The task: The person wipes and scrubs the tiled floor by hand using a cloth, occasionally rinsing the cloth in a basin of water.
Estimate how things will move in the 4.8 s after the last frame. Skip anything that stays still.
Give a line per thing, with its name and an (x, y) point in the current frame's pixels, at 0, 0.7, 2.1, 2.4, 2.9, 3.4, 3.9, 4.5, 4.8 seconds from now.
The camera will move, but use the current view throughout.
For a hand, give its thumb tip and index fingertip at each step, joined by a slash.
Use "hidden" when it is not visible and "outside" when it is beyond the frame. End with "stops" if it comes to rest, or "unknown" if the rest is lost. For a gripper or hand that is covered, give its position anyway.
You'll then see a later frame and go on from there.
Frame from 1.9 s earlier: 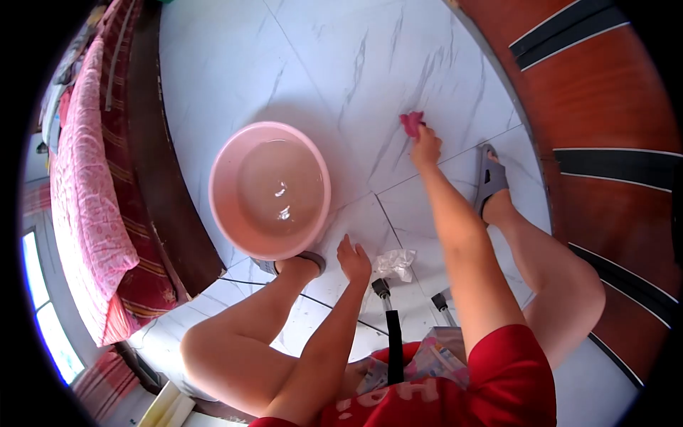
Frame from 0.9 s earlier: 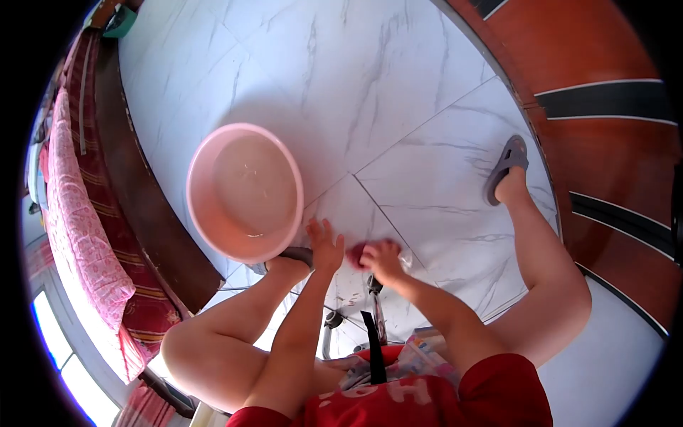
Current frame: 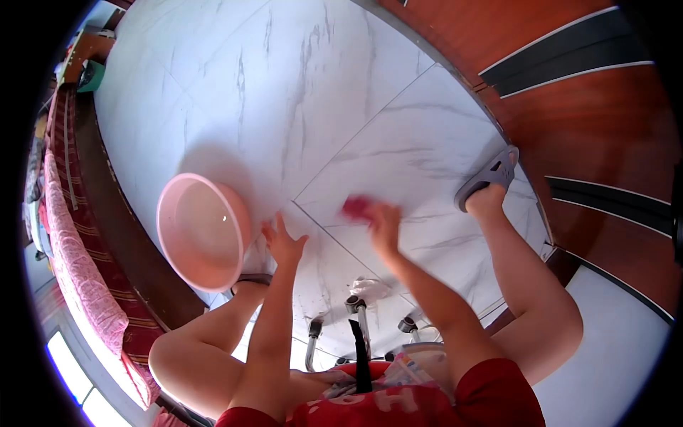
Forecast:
dark pink cloth: (360, 208) (339, 242) (364, 258) (374, 230) (376, 217) (376, 217) (355, 284) (473, 231) (373, 309)
left hand: (307, 240)/(279, 217) (318, 238)/(285, 207) (318, 233)/(285, 203) (319, 235)/(285, 206) (317, 238)/(282, 208) (318, 240)/(284, 208) (324, 232)/(289, 203) (358, 282)/(357, 244) (357, 282)/(356, 243)
right hand: (373, 221)/(369, 211) (348, 249)/(345, 250) (372, 273)/(368, 266) (384, 242)/(384, 233) (384, 231)/(388, 214) (386, 230)/(389, 216) (361, 288)/(362, 285) (465, 246)/(476, 235) (383, 305)/(381, 303)

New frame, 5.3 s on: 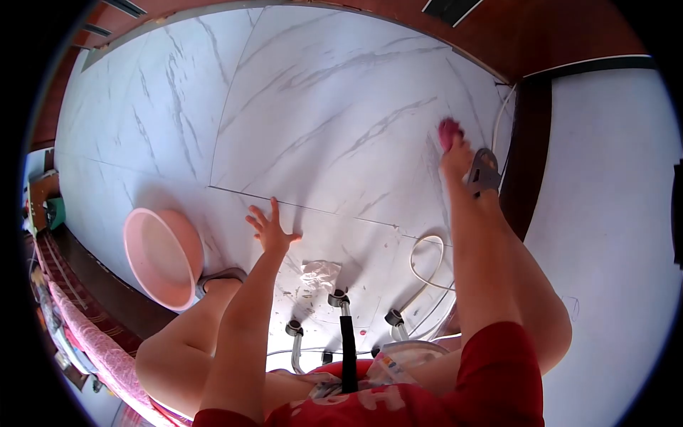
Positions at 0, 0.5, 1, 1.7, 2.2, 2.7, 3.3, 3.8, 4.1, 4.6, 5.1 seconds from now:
dark pink cloth: (449, 133) (372, 188) (353, 229) (391, 163) (454, 120) (482, 88) (419, 70) (412, 82) (344, 246) (416, 171) (407, 169)
left hand: (298, 240)/(271, 199) (298, 240)/(271, 199) (299, 239)/(273, 197) (375, 168)/(362, 116) (376, 171)/(362, 117) (374, 171)/(361, 116) (373, 171)/(361, 116) (371, 172)/(361, 119) (312, 192)/(310, 165) (304, 242)/(292, 197) (303, 240)/(290, 193)
right hand: (449, 147)/(454, 138) (384, 203)/(384, 191) (354, 248)/(352, 244) (400, 182)/(402, 175) (448, 137)/(453, 129) (481, 100)/(486, 93) (425, 90)/(428, 77) (417, 101)/(417, 88) (351, 254)/(346, 249) (418, 189)/(423, 178) (416, 186)/(421, 175)

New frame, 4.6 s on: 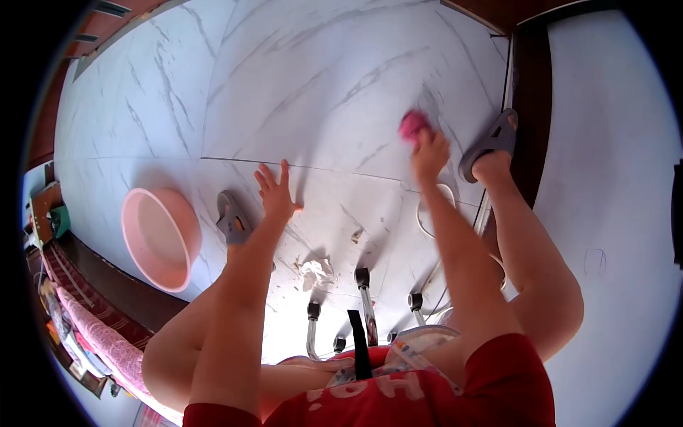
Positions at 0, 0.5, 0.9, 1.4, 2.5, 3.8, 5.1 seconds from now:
dark pink cloth: (414, 126) (403, 121) (400, 225) (458, 171) (314, 270) (387, 146) (278, 262)
right hand: (418, 145)/(422, 133) (415, 139)/(419, 126) (404, 237)/(408, 230) (461, 191)/(463, 181) (321, 279)/(313, 274) (384, 152)/(388, 143) (288, 262)/(281, 259)

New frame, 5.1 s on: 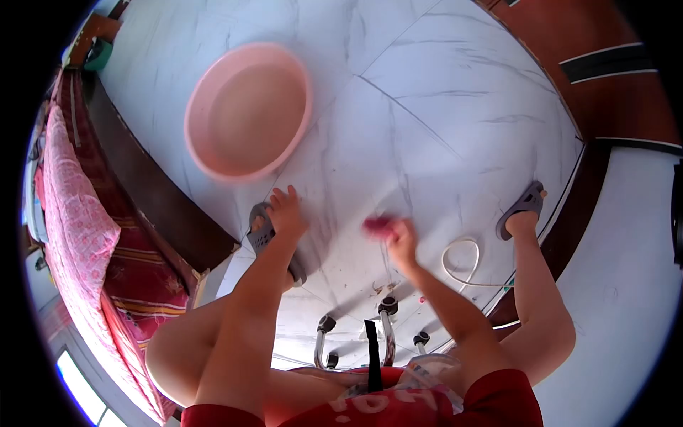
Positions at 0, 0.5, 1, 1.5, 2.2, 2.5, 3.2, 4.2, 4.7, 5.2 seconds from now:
dark pink cloth: (380, 226) (332, 195) (453, 148) (492, 114) (403, 235) (468, 145) (404, 126) (330, 142) (299, 169) (345, 247)
left hand: (302, 222)/(289, 188) (305, 224)/(289, 188) (321, 208)/(299, 180) (381, 164)/(368, 122) (380, 166)/(367, 120) (383, 164)/(370, 122) (285, 224)/(283, 223) stops
right hand: (389, 232)/(387, 225) (333, 204)/(330, 204) (450, 161)/(452, 152) (493, 120)/(501, 114) (407, 232)/(402, 232) (469, 160)/(478, 149) (408, 135)/(415, 125) (338, 147)/(337, 142) (309, 175)/(305, 166) (357, 244)/(349, 244)

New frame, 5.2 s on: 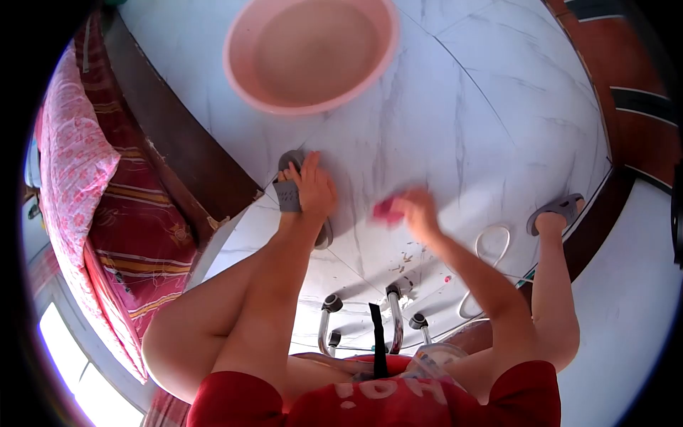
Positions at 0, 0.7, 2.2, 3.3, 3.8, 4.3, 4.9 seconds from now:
dark pink cloth: (390, 209) (437, 204) (435, 312) (384, 296) (369, 317) (394, 352) (435, 329)
left hand: (327, 177)/(326, 174) (322, 169)/(323, 162) (413, 293)/(406, 290) (357, 274)/(354, 276) (356, 304)/(353, 303) (384, 328)/(374, 326) (432, 305)/(436, 302)
right hand: (402, 208)/(395, 207) (450, 211)/(446, 200) (438, 317)/(446, 304) (385, 303)/(392, 291) (367, 322)/(377, 313) (390, 357)/(401, 350) (434, 333)/(438, 331)

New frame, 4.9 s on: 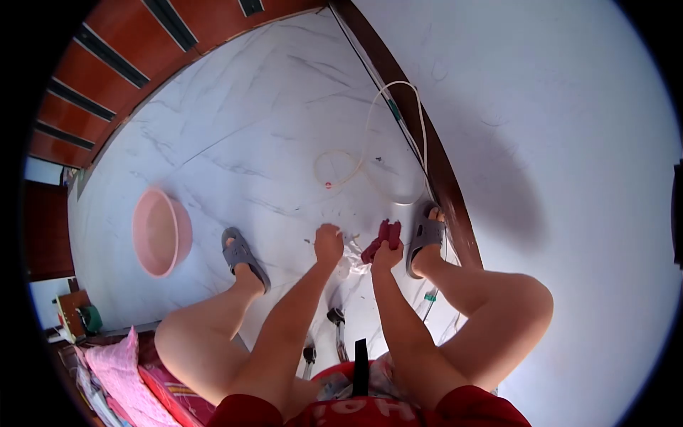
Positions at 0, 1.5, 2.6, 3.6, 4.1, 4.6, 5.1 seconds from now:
dark pink cloth: (384, 239) (328, 148) (320, 117) (361, 186) (316, 245) (289, 206) (309, 169)
white cable: (374, 149) (337, 95) (326, 105) (350, 121) stops
left hand: (340, 235)/(339, 230) (325, 97)/(322, 91) (306, 96)/(301, 93) (292, 249)/(276, 213) (291, 249)/(275, 213) (283, 242)/(275, 213) (282, 241)/(275, 213)
right hand: (385, 242)/(393, 236) (338, 154)/(332, 149) (319, 129)/(318, 121) (372, 198)/(369, 187) (327, 245)/(319, 240) (299, 212)/(290, 209) (322, 176)/(314, 170)

